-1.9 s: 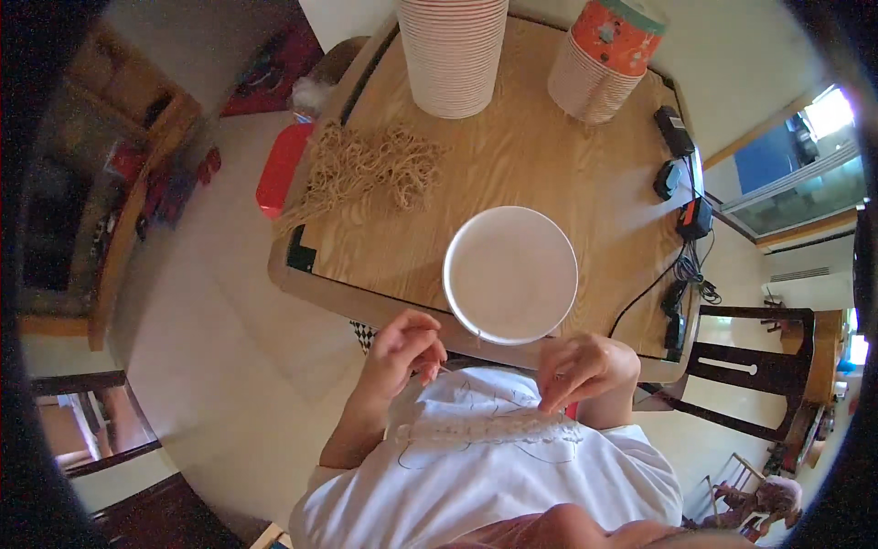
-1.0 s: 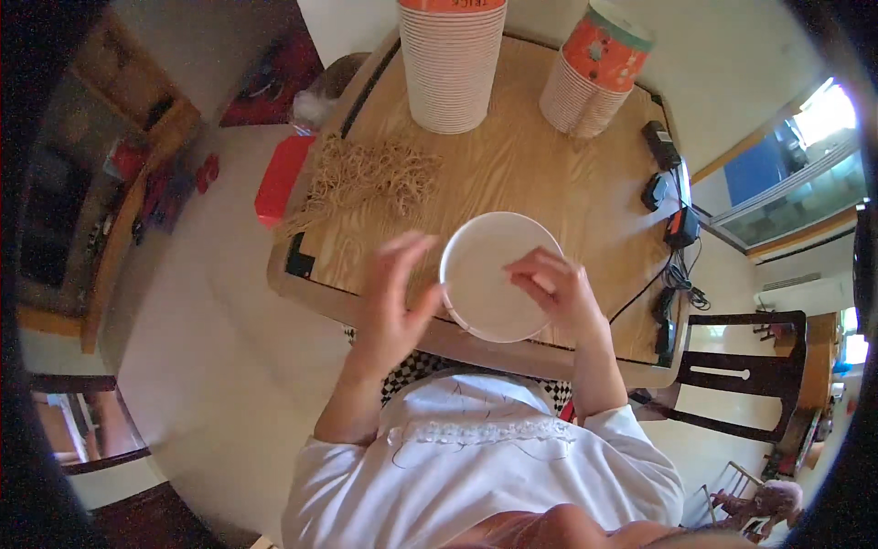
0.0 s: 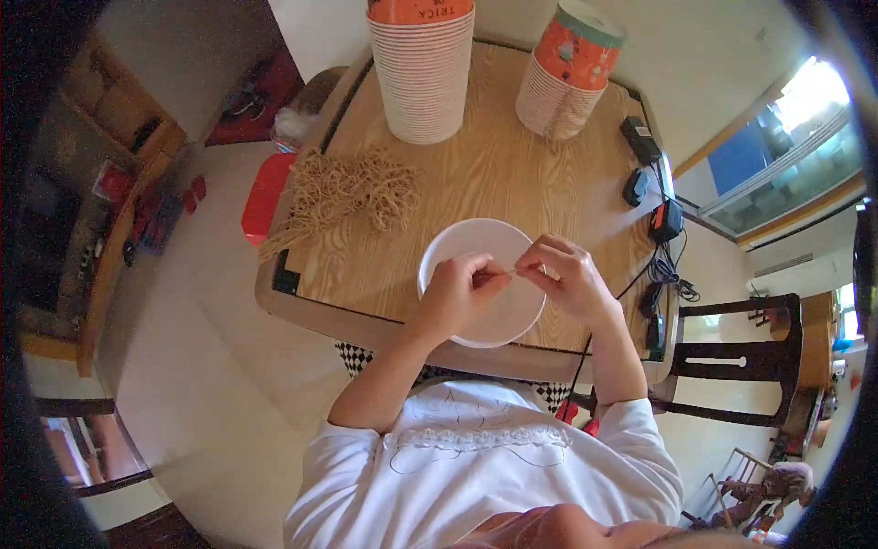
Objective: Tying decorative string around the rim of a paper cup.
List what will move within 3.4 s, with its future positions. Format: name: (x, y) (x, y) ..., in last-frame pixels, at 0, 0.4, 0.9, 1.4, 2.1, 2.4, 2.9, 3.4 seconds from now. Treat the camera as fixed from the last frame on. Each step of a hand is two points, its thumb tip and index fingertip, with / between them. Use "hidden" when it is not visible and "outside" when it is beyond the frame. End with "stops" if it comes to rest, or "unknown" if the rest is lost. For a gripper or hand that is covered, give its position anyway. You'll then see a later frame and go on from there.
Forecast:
orange paper cup with white interior: (483, 285) (483, 286) (480, 287) (453, 312) stops
piece of tan twine: (512, 272) (515, 269) (510, 268) (500, 273) (503, 269) (493, 260) stops
left hand: (505, 282)/(497, 280) (508, 274)/(503, 273) (514, 276)/(512, 267) (486, 264)/(478, 260) (494, 271)/(495, 268) (481, 274)/(477, 272) stops
right hand: (526, 273)/(526, 263) (530, 273)/(530, 263) (533, 269)/(535, 267) (514, 288)/(520, 279) (510, 275)/(512, 266) (517, 257)/(516, 256) (508, 265)/(502, 257) (505, 270)/(496, 260)

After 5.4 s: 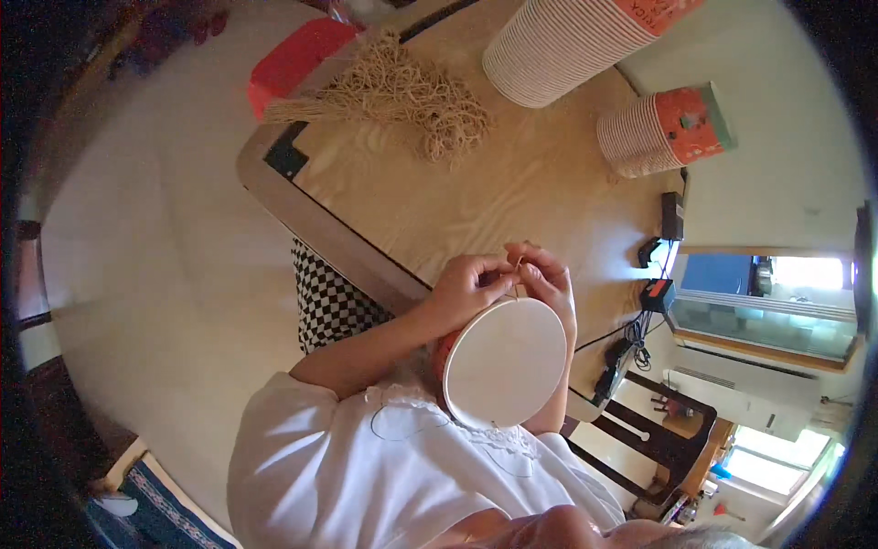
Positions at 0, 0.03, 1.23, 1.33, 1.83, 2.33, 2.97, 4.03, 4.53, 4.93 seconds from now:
orange paper cup with white interior: (502, 361) (502, 360) (515, 362) (514, 363) (515, 365) (523, 362) stops
piece of tan twine: (517, 281) (517, 279) (526, 290) (529, 295) (536, 304) (540, 298) (537, 299) (530, 295) (529, 291) (522, 293)
left hand: (514, 280)/(512, 275) (514, 280)/(511, 275) (513, 301)/(521, 297) (515, 303)/(523, 295) (526, 306)/(527, 300) (535, 289)/(536, 295) (538, 291)/(533, 294) (524, 291)/(529, 286) (522, 280)/(525, 278) (516, 270)/(517, 267)
right hand: (524, 265)/(515, 260) (523, 263)/(515, 260) (528, 280)/(527, 278) (530, 283)/(530, 281) (539, 294)/(538, 290) (546, 292)/(549, 289) (545, 302)/(551, 296) (537, 296)/(544, 286) (535, 294)/(536, 290) (532, 302)/(533, 299)

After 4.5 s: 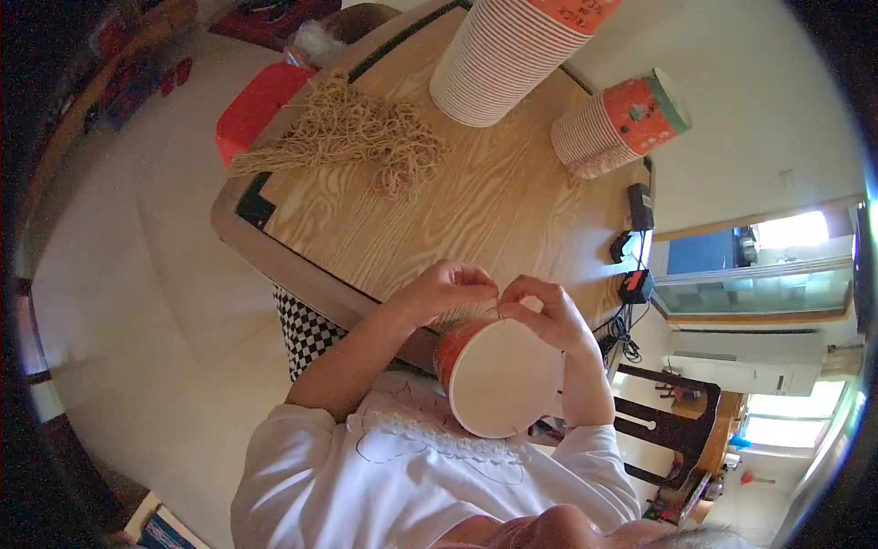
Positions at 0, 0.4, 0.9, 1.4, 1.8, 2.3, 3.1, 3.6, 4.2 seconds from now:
left hand: (490, 297)/(493, 294) (482, 288)/(484, 285) (487, 317)/(491, 289) (488, 314)/(491, 289) (497, 317)/(495, 299) (493, 317)/(488, 309) (487, 300)/(485, 299) (488, 305)/(484, 303) (486, 310)/(479, 309)

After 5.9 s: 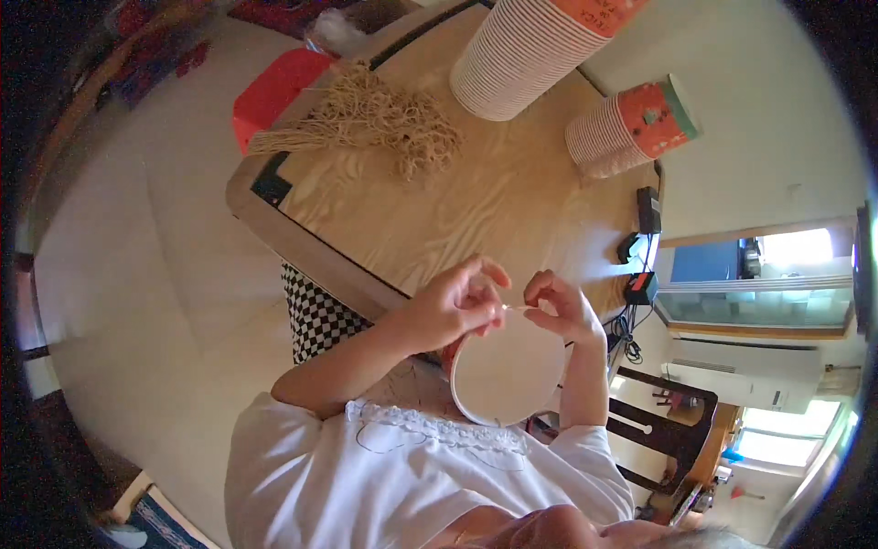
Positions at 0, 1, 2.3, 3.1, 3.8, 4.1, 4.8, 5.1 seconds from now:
orange paper cup with white interior: (506, 366) (500, 367) (499, 358) (481, 363) (485, 361) (486, 360) (487, 366) (488, 367)
piece of tan twine: (513, 309) (503, 327) (495, 338) (463, 342) (468, 340) (469, 338) (459, 323) (460, 321)
left hand: (500, 305)/(504, 284) (506, 272)/(507, 254) (504, 280)/(501, 275) (472, 278)/(472, 274) (473, 281)/(466, 277) (475, 285)/(468, 281) stops
right hand: (528, 315)/(528, 299) (518, 293)/(518, 294) (517, 295)/(522, 291) (484, 294)/(485, 290) (487, 297)/(489, 290) (488, 295)/(491, 291) (494, 305)/(496, 297) (496, 305)/(496, 298)

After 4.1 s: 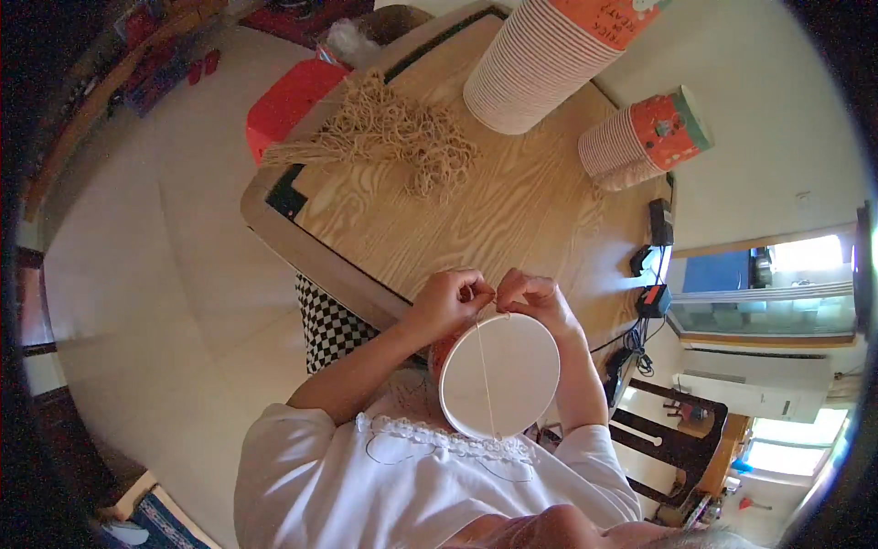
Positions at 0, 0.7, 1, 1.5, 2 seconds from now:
piece of tan twine: (481, 351) (472, 337) (473, 335) (524, 324) (556, 377)
left hand: (488, 299)/(481, 295) (491, 306)/(492, 298) (490, 300)/(487, 296) (523, 310)/(538, 290) (477, 326)/(480, 301)
right hand: (501, 310)/(504, 305) (506, 319)/(509, 312) (508, 320)/(509, 313) (517, 380)/(517, 353) (579, 323)/(579, 308)

